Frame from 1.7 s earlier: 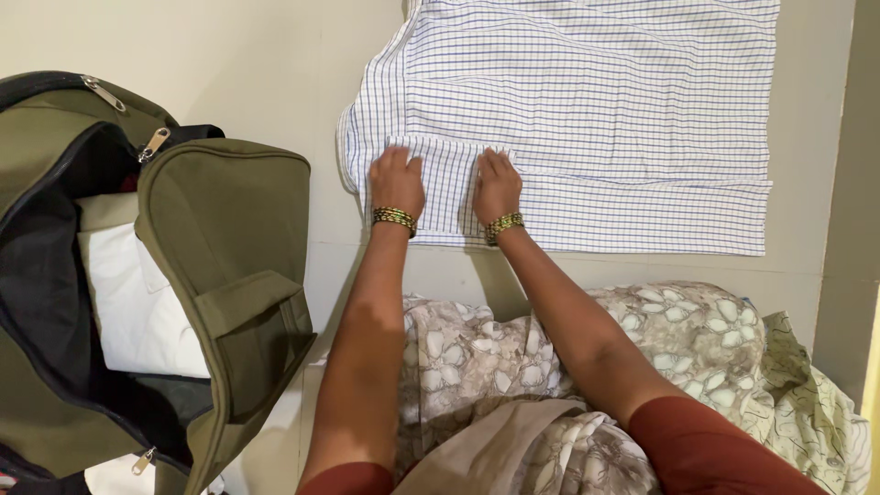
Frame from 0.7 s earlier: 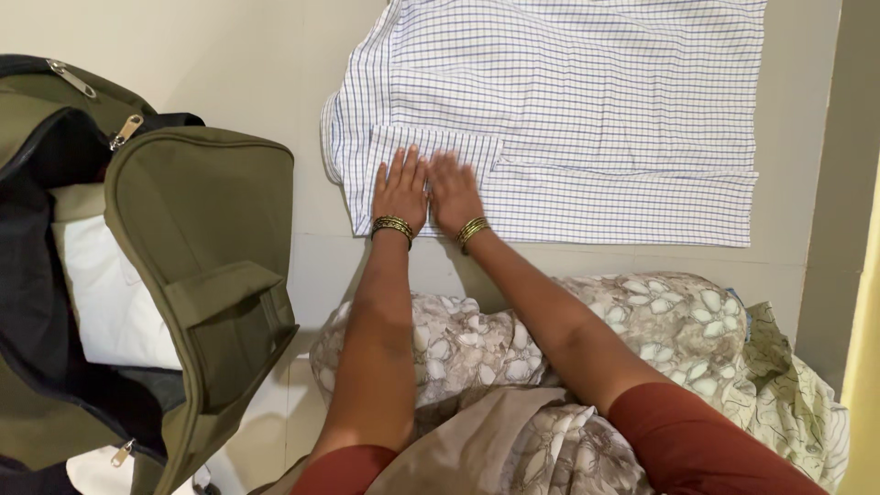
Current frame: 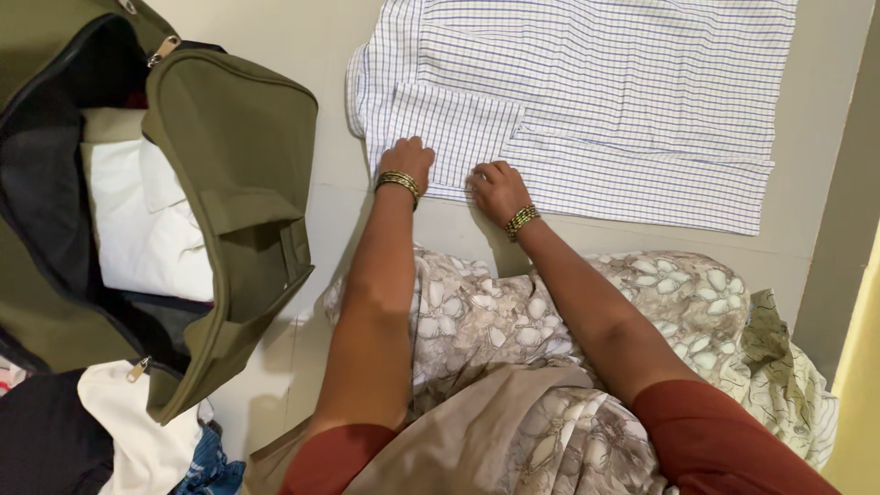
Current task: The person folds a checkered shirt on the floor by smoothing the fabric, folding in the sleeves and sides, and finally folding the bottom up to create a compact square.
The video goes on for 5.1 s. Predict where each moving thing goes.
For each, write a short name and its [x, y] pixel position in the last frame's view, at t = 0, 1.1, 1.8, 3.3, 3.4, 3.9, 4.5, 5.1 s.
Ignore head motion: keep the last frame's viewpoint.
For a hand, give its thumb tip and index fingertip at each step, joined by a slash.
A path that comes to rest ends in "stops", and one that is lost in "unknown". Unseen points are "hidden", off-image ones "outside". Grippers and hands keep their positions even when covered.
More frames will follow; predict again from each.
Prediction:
left hand: [420, 170]/[425, 161] [449, 143]/[446, 143] [431, 140]/[405, 106] [444, 145]/[432, 113] [460, 154]/[454, 121] [465, 178]/[452, 150] [579, 160]/[560, 124] [601, 117]/[584, 79]
right hand: [476, 189]/[470, 181] [476, 147]/[470, 140] [490, 136]/[512, 106] [546, 151]/[561, 128] [577, 156]/[586, 138] [587, 184]/[585, 167] [642, 156]/[662, 129] [620, 112]/[630, 85]

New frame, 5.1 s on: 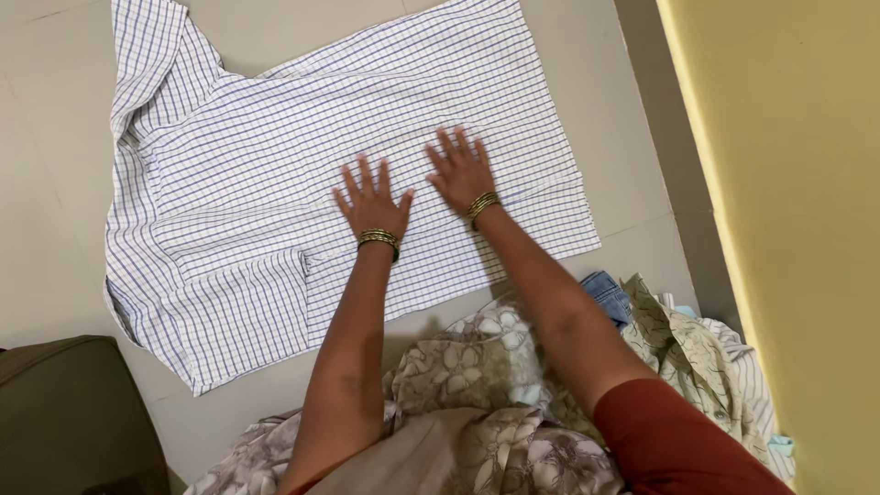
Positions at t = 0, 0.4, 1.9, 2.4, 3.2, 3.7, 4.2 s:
white checkered shirt: [344, 186] [344, 186] [346, 208] [359, 210] [361, 208] [342, 229] [342, 229]
left hand: [409, 189]/[380, 161] [387, 162]/[356, 134] [151, 152]/[160, 153] [250, 224]/[248, 221] [273, 252]/[270, 250] [319, 262]/[305, 232] [324, 265]/[306, 245]
right hand: [429, 174]/[428, 146] [449, 119]/[461, 91] unknown

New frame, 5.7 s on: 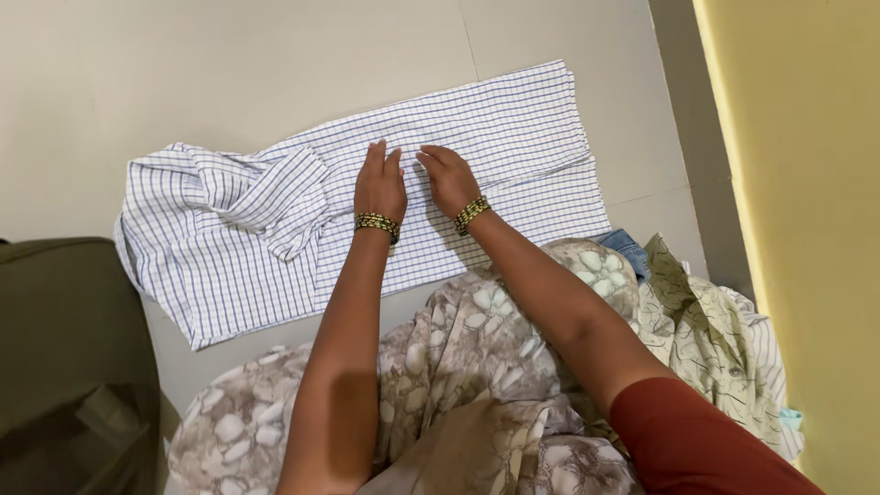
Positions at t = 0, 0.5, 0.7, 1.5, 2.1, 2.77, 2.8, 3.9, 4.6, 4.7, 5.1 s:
white checkered shirt: [369, 203] [369, 203] [369, 203] [369, 203] [369, 203] [369, 203] [369, 203] [369, 203] [369, 203] [369, 203] [406, 179]
left hand: [398, 170]/[397, 152] [392, 158]/[354, 133] [396, 145]/[372, 119] [433, 133]/[409, 98] [441, 135]/[411, 106] [432, 118]/[398, 91] [434, 117]/[401, 91] [444, 150]/[421, 116] [437, 170]/[414, 142] [431, 172]/[409, 143] [344, 158]/[333, 145]
right hand: [430, 170]/[418, 155] [444, 138]/[461, 107] [451, 120]/[463, 95] [481, 107]/[502, 76] [529, 100]/[554, 80] [503, 85]/[530, 59] [493, 85]/[519, 57] [463, 134]/[474, 100] [456, 151]/[462, 121] [434, 168]/[436, 139] [438, 174]/[441, 144]

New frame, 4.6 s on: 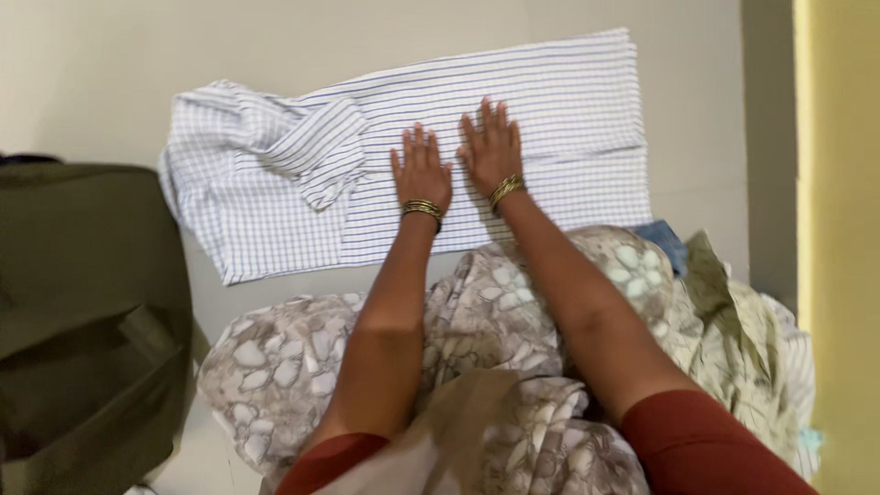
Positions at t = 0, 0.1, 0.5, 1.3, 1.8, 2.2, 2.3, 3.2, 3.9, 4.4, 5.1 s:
left hand: [449, 163]/[428, 131] [442, 164]/[421, 132] [351, 143]/[343, 128] [251, 199]/[251, 203] [223, 113]/[235, 133] [215, 119]/[196, 98] [216, 121]/[190, 96] [204, 118]/[210, 104] [259, 128]/[236, 102] [262, 123]/[221, 94] [307, 131]/[270, 100]
right hand: [471, 144]/[481, 112] [446, 160]/[452, 129] [449, 167]/[455, 134] [456, 166]/[463, 133] [461, 170]/[468, 138] [466, 170]/[473, 137] [466, 170]/[474, 137] [465, 159]/[472, 138] [237, 128]/[230, 99] [291, 126]/[301, 85] [342, 132]/[352, 91]

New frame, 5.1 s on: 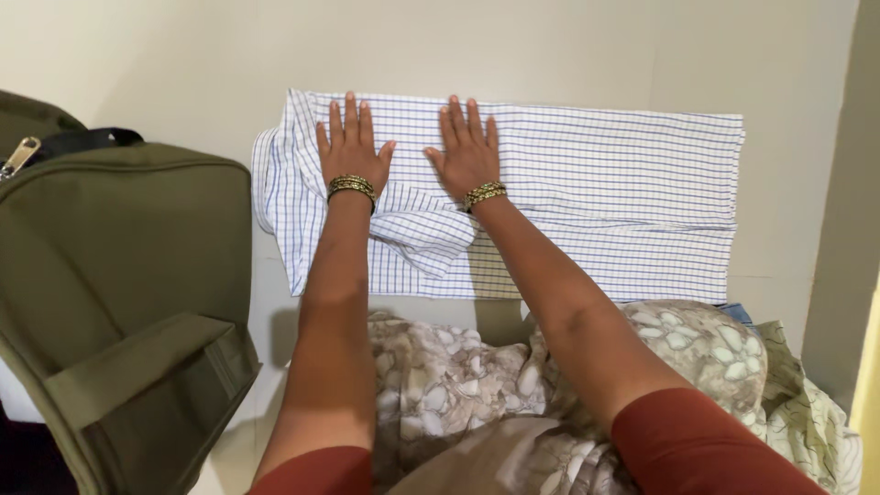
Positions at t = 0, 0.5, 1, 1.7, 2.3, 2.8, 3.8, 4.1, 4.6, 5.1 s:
left hand: [394, 138]/[362, 100] [464, 144]/[440, 112] [467, 157]/[442, 123] [486, 160]/[443, 127] [543, 162]/[535, 121] [554, 156]/[534, 117] [559, 158]/[535, 125] [557, 152]/[547, 117] [563, 154]/[544, 118] [557, 182]/[539, 144]
right hand: [427, 146]/[445, 107] [455, 148]/[463, 109] [503, 155]/[523, 123] [572, 167]/[599, 138] [541, 129]/[554, 98] [659, 123]/[692, 100] [664, 156]/[697, 145] [555, 147]/[560, 118] [647, 125]/[677, 101] [573, 189]/[594, 156]

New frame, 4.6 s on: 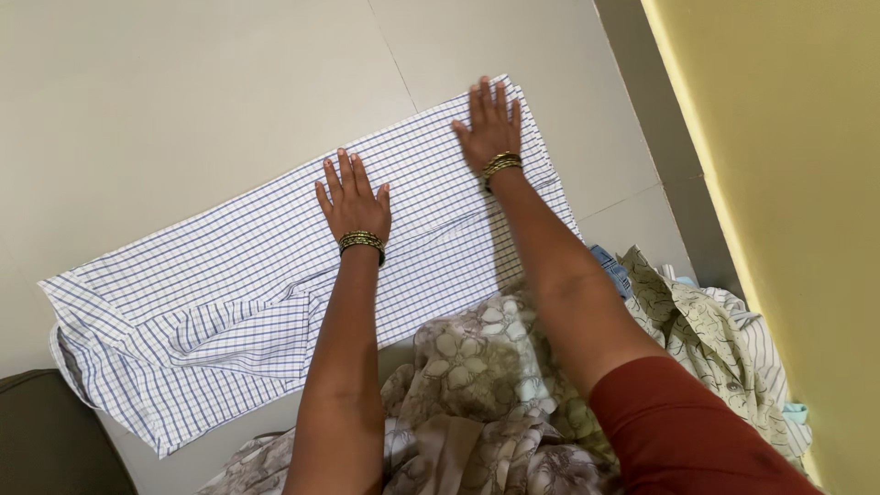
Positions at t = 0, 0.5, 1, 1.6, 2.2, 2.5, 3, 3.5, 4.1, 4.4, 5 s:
white checkered shirt: [325, 261] [325, 261] [325, 261] [341, 260] [341, 258] [345, 254] [351, 251] [347, 262] [347, 244] stops
left hand: [385, 183]/[351, 156] [392, 212]/[359, 182] [307, 260]/[270, 239] [319, 279]/[295, 272] [308, 269]/[308, 258] [319, 263]/[321, 263] [317, 262]/[317, 261] [200, 308]/[192, 301] [165, 228]/[145, 205] [174, 233]/[127, 209] [188, 232]/[146, 208]
right hand: [453, 121]/[474, 86] [413, 210]/[420, 169] [408, 222]/[416, 184] [412, 222]/[419, 184] [413, 224]/[420, 187] [414, 224]/[421, 187] [416, 222]/[423, 185] [425, 216]/[434, 179] [167, 267]/[143, 233] [166, 251]/[140, 217] [198, 237]/[183, 205]

